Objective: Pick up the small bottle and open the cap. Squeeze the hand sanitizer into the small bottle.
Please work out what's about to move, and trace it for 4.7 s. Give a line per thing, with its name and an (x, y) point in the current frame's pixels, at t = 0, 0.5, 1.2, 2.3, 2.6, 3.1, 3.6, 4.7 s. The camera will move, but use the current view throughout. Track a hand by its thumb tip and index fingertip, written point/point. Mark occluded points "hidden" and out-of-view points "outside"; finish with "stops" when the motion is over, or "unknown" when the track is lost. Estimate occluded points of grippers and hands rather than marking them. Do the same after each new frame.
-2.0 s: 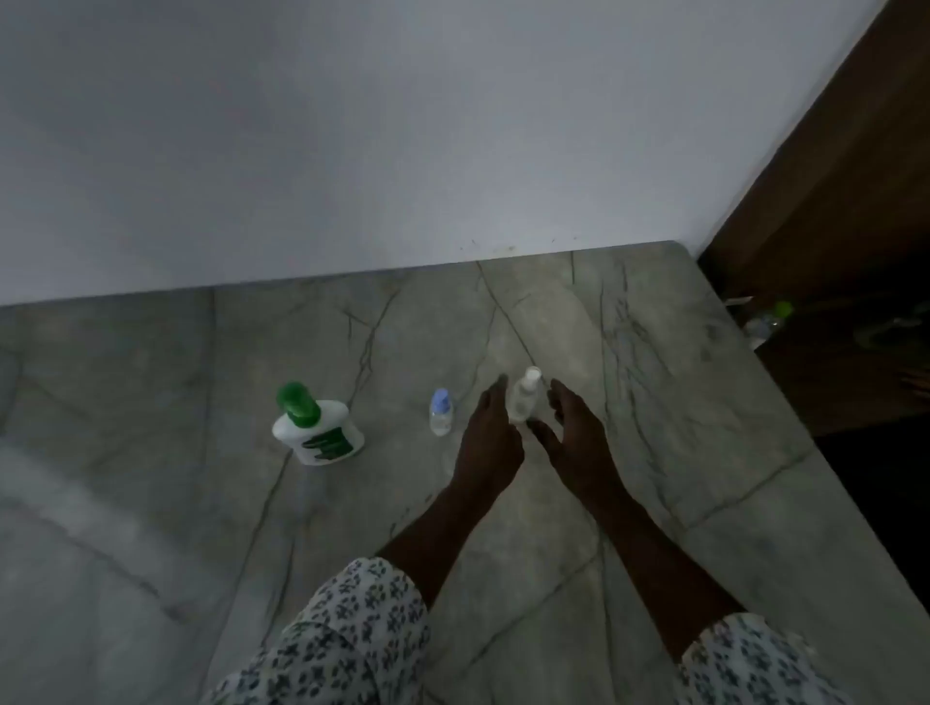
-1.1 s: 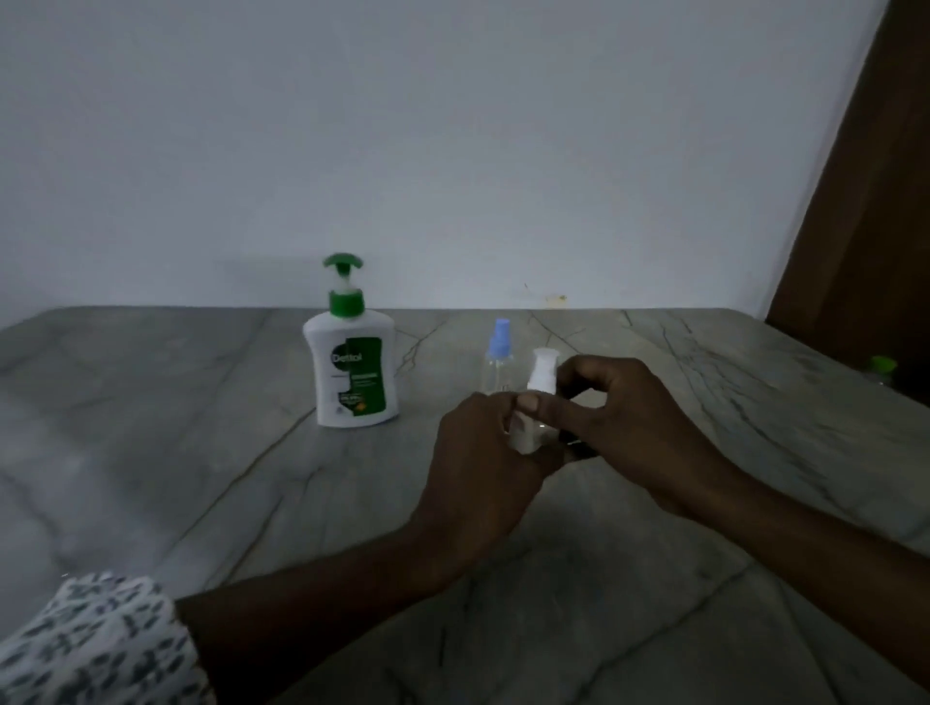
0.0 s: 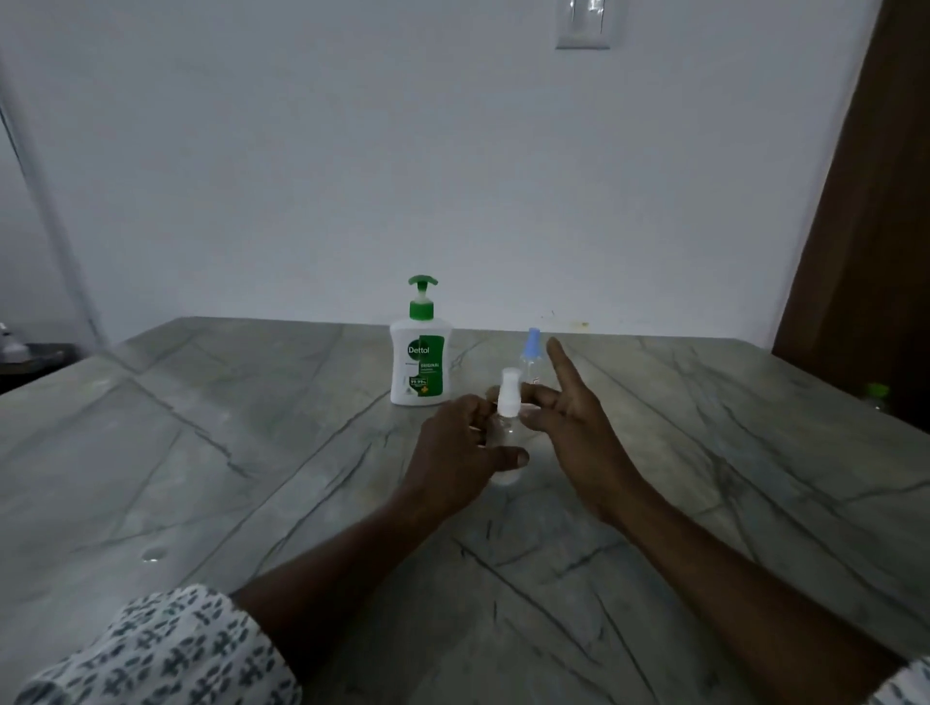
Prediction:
small clear plastic bottle: (507, 452) (508, 453) (508, 450) (507, 448) (508, 446) (505, 448) (505, 448) (517, 433)
white spray cap: (510, 394) (510, 392) (511, 386) (529, 373) (528, 389) (525, 413) hidden hidden
white Dettol bottle with green pump: (421, 359) (421, 359) (421, 359) (421, 359) (421, 359) (421, 359) (420, 359) (410, 423)
left hand: (527, 455)/(500, 419) (527, 454)/(503, 421) (528, 455)/(501, 418) (529, 456)/(498, 408) (530, 460)/(499, 410) (459, 393)/(466, 382) (404, 377)/(380, 358) (441, 392)/(386, 351)
right hand: (519, 408)/(545, 337) (489, 407)/(513, 396) (501, 397)/(514, 390) (530, 386)/(539, 357) (522, 414)/(517, 401) (528, 419)/(533, 392) (540, 444)/(525, 393) (508, 445)/(512, 408)

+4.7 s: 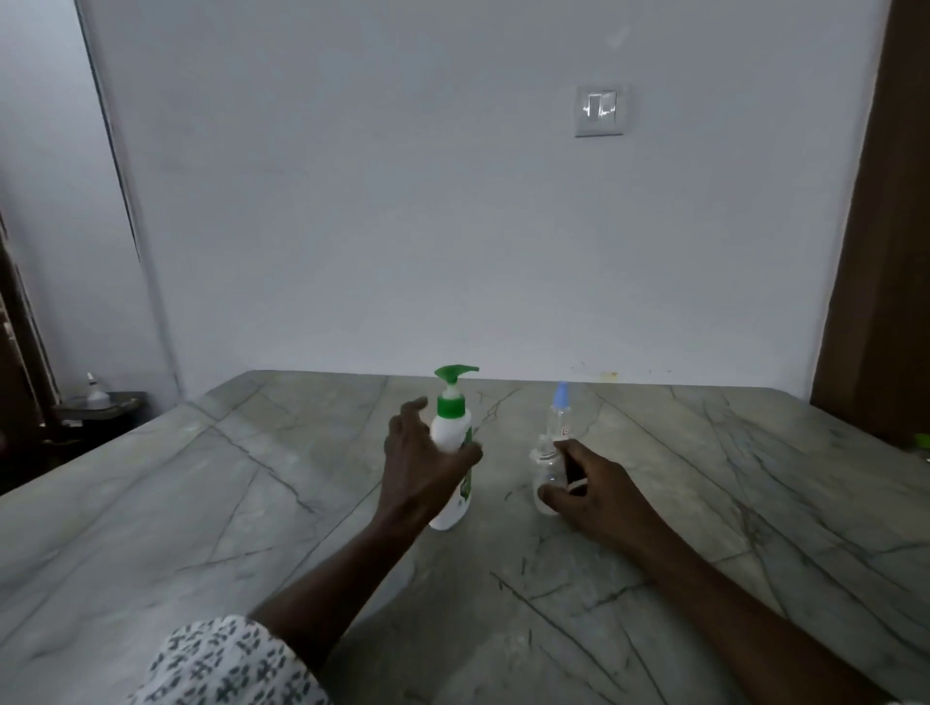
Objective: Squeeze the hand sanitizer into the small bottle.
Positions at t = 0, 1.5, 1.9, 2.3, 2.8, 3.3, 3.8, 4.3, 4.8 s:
small clear plastic bottle: (548, 478) (534, 432) (527, 392) (525, 386) (519, 409) (547, 404) (557, 427) (543, 435) (549, 444)
white Dettol bottle with green pump: (450, 468) (466, 466) (467, 468) (474, 470) (474, 472) (460, 470) (471, 477) (455, 473) (451, 472)
left hand: (479, 440)/(431, 403) (467, 355)/(497, 374) (463, 357)/(496, 380) (463, 356)/(502, 382) (465, 355)/(503, 395) (470, 351)/(495, 393) (505, 361)/(492, 415) (506, 364)/(476, 430) (509, 378)/(479, 433)
right hand: (540, 489)/(543, 455) (520, 448)/(529, 420) (516, 406)/(496, 361) (513, 397)/(503, 378) (501, 425)/(498, 396) (524, 412)/(537, 391) (534, 436)/(542, 409) (526, 433)/(533, 409) (527, 448)/(536, 431)

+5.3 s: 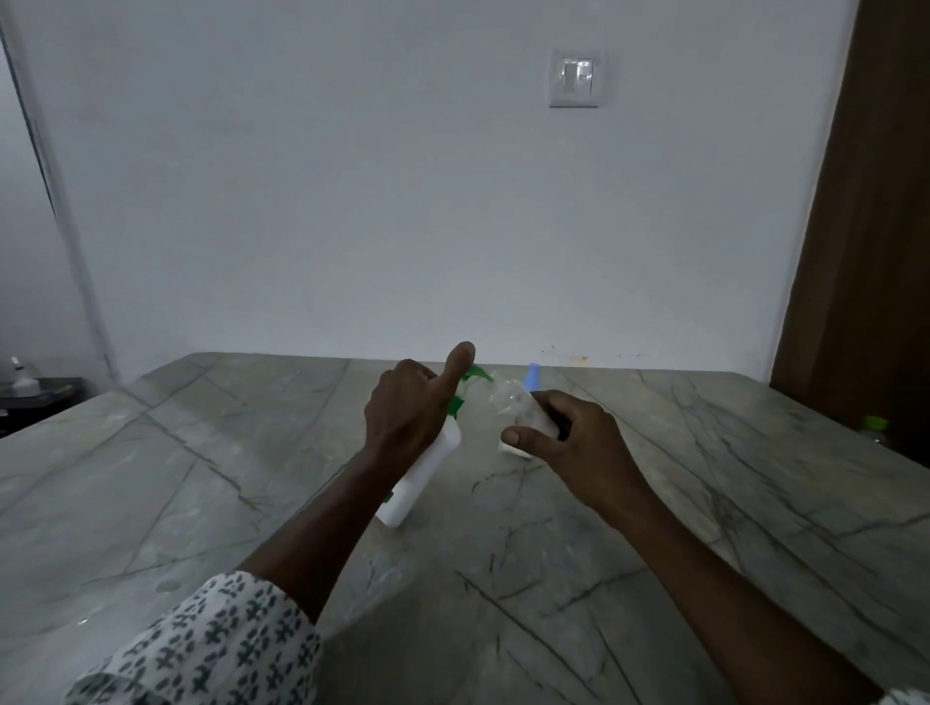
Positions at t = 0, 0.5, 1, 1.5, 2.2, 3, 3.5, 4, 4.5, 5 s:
left hand: (474, 349)/(437, 402) (470, 351)/(433, 409) (455, 347)/(429, 406) (458, 344)/(423, 405) (450, 352)/(428, 405) (468, 340)/(424, 404) (467, 342)/(425, 405) (453, 356)/(425, 402) (454, 359)/(429, 405) (461, 350)/(431, 410)
right hand: (503, 429)/(516, 397) (508, 428)/(517, 396) (506, 445)/(520, 389) (511, 444)/(522, 415) (507, 451)/(516, 424) (514, 441)/(525, 412) (511, 444)/(524, 415) stops

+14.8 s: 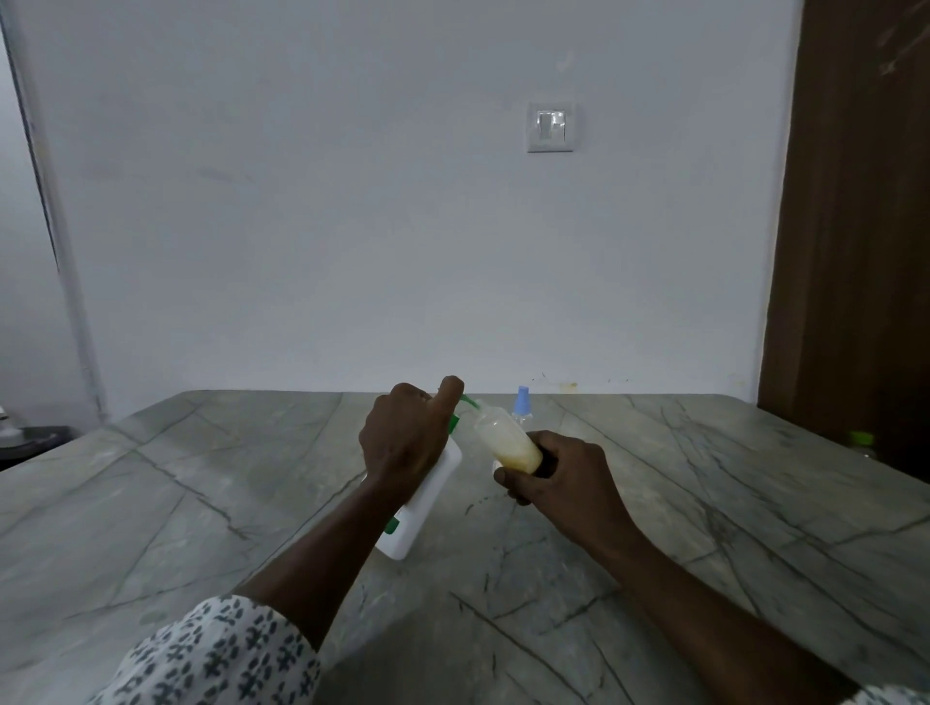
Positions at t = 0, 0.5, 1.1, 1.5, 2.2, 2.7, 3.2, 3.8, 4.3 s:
left hand: (450, 381)/(429, 428) (460, 365)/(427, 432) (467, 363)/(426, 431) (449, 372)/(426, 430) (449, 363)/(421, 425) (456, 373)/(446, 418) (461, 365)/(449, 417) (443, 357)/(426, 425) (458, 358)/(477, 414)

